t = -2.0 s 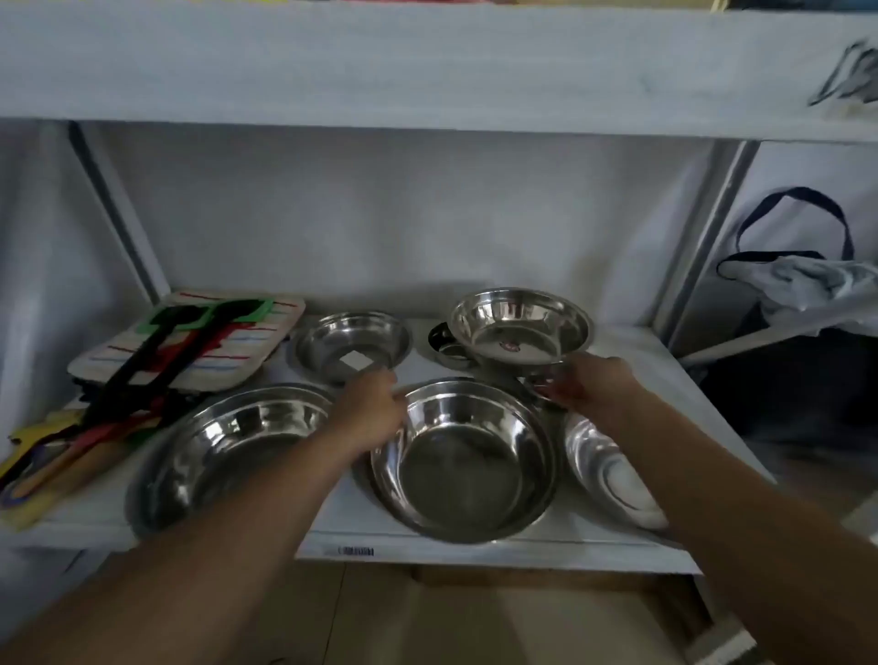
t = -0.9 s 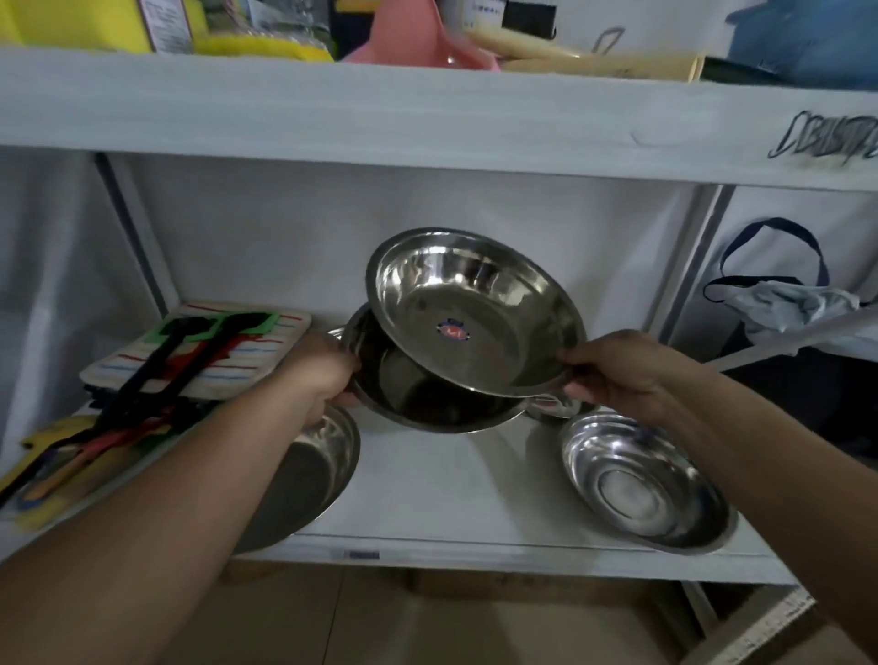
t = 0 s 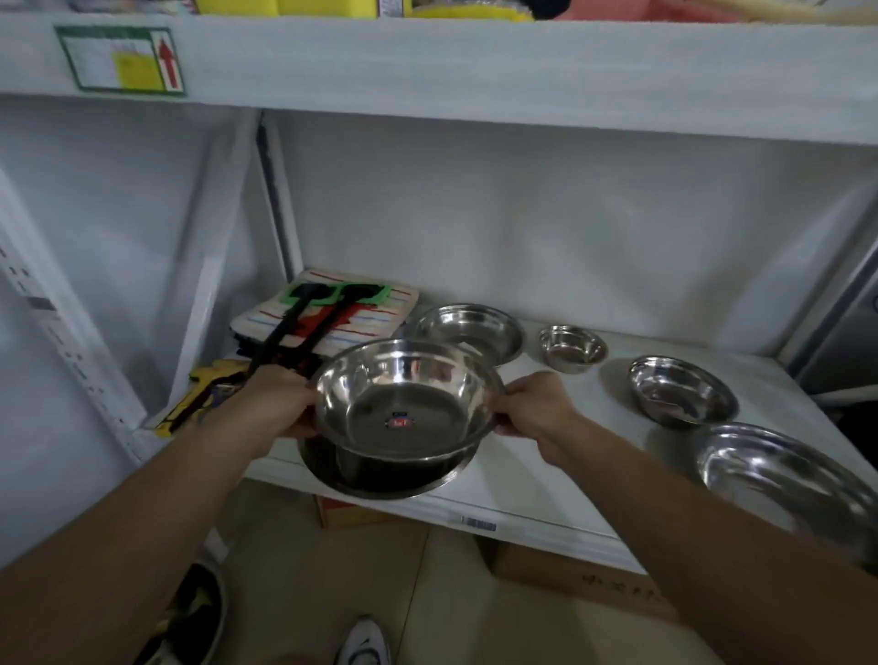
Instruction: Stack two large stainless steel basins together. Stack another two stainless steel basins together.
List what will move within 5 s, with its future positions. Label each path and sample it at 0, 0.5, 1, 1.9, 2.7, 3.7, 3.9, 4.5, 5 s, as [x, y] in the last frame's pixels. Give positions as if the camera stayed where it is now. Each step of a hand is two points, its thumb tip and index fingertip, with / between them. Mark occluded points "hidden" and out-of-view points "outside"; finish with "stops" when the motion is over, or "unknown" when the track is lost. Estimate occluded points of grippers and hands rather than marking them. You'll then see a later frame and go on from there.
large steel basin with red and blue sticker: [405, 400] [394, 421] [391, 443] stops
medium steel basin with white label: [469, 333] [469, 333] [469, 333] [525, 292] [519, 330] hidden hidden hidden hidden
medium plain steel basin: [785, 487] [785, 487] [785, 487] [839, 408] [825, 457] [620, 480] [597, 467] [583, 458] [578, 459]
left hand: [333, 406]/[326, 404] [309, 420]/[306, 435] [410, 328]/[396, 328] [479, 305]/[484, 299] [473, 340]/[486, 334] [531, 470]/[528, 456] [507, 467]/[508, 448] [503, 464]/[502, 457] [558, 370]/[559, 375]
right hand: [485, 409]/[492, 412] [480, 424]/[481, 434] [711, 384]/[708, 388] [815, 428]/[840, 441] [863, 482]/[850, 485] [666, 496]/[667, 482] [650, 482]/[650, 465] [648, 473]/[649, 458] [687, 426]/[678, 425]

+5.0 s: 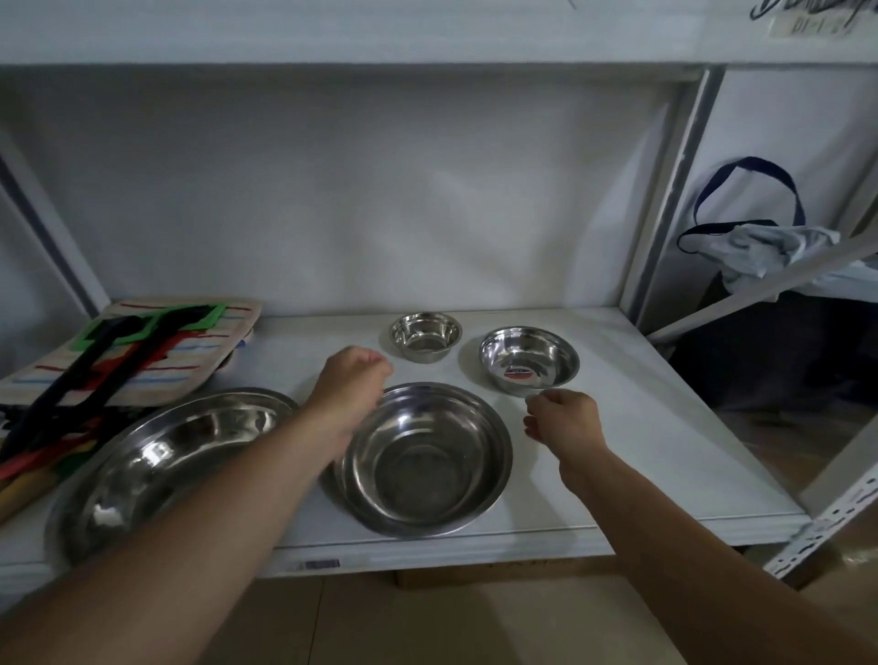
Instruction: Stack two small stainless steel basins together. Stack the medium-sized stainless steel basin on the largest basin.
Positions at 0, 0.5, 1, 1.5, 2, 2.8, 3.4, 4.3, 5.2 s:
medium plain steel basin: [423, 459] [423, 459] [423, 459] [423, 459] [423, 459] [423, 459] [423, 459] [294, 349] [150, 487]
small steel basin with red label: [528, 361] [528, 361] [545, 342] [688, 280] [621, 348] [591, 437] stops
smallest steel bowl: [425, 336] [425, 336] [430, 321] [650, 401] [644, 459] [696, 437] stops
left hand: [389, 368]/[390, 373] [408, 341]/[400, 343] [410, 339]/[406, 342] [617, 409]/[608, 414] [620, 468]/[630, 483] [449, 572]/[465, 582] [323, 541]/[324, 535] [211, 369]/[219, 369] [100, 513]/[79, 500]
right hand: [531, 401]/[528, 400] [541, 389]/[538, 393] [552, 380]/[553, 378] [715, 321]/[703, 323] [652, 390]/[645, 392] [602, 484]/[607, 507] [497, 493]/[502, 501] [419, 378]/[418, 381] [277, 459]/[284, 460]

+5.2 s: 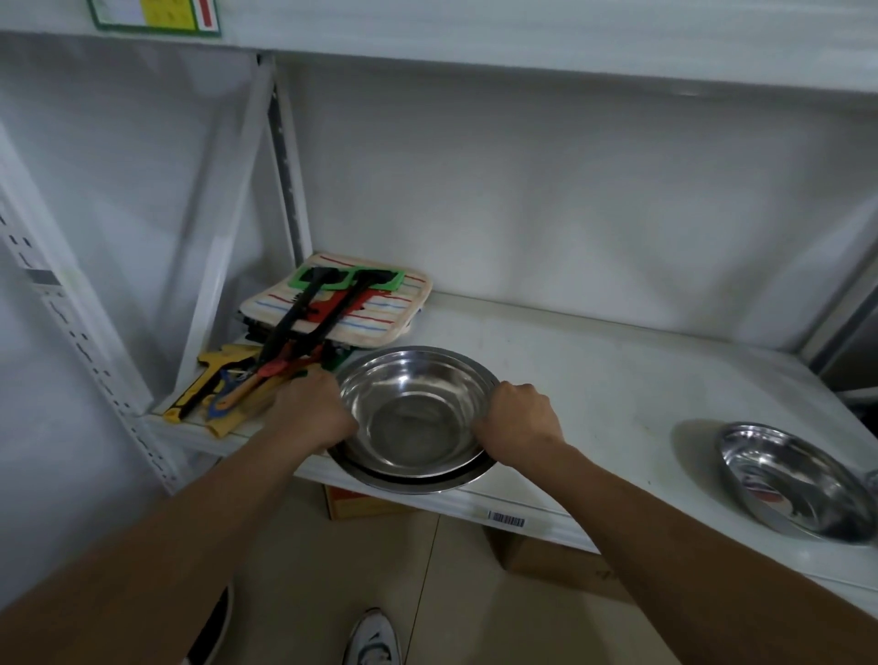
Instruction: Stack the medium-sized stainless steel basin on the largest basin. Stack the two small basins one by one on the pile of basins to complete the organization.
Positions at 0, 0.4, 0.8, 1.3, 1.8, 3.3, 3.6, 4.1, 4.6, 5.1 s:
large steel basin with red and blue sticker: [412, 477] [412, 477] [471, 420] [602, 433] [615, 433] stops
medium plain steel basin: [416, 413] [417, 418] [485, 415] [632, 430] [725, 451] stops
small steel basin with red label: [796, 483] [796, 483] [796, 483] [796, 483] [796, 483] [789, 390] [611, 410] [572, 413] [590, 438] [598, 426]
smallest steel bowl: [871, 487] [871, 487] [871, 487] [871, 487] [871, 487] outside [832, 406] [657, 355] [596, 392] [585, 420]
left hand: [357, 424]/[336, 409] [352, 407]/[329, 389] [403, 414]/[405, 407] [517, 418]/[519, 411] [603, 395]/[586, 357] [727, 413]/[736, 421] [573, 415]/[562, 417] [520, 426]/[521, 425] [533, 414]/[525, 414] [518, 399]/[518, 408]
right hand: [491, 418]/[493, 421] [499, 409]/[514, 411] [565, 432]/[560, 433] [705, 461]/[691, 463] [780, 460]/[755, 455] outside [866, 464]/[851, 466] [707, 404]/[701, 412] [646, 427]/[648, 424] [646, 459]/[651, 454]

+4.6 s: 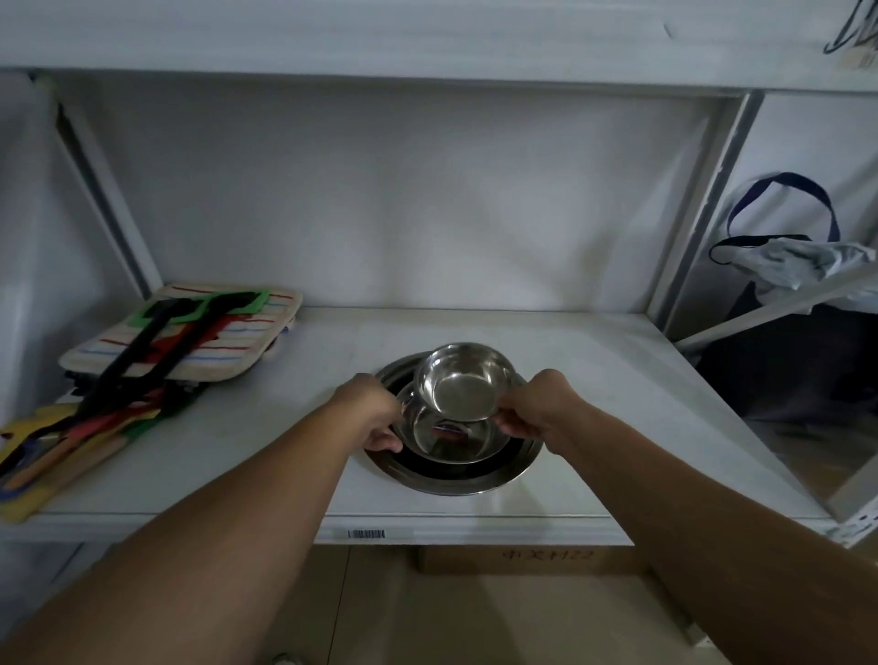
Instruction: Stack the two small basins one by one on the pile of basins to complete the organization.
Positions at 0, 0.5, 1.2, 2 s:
medium plain steel basin: [453, 469] [453, 469] [476, 419] [464, 406]
small steel basin with red label: [450, 432] [457, 418] [463, 418] [461, 425]
smallest steel bowl: [465, 383] [457, 413] [460, 416] [460, 422]
left hand: [394, 418]/[385, 419] [371, 407]/[377, 415] [430, 414]/[393, 408] [424, 421]/[386, 405]
right hand: [498, 411]/[504, 407] [503, 443]/[506, 437] [505, 410]/[532, 412] [503, 418]/[527, 400]

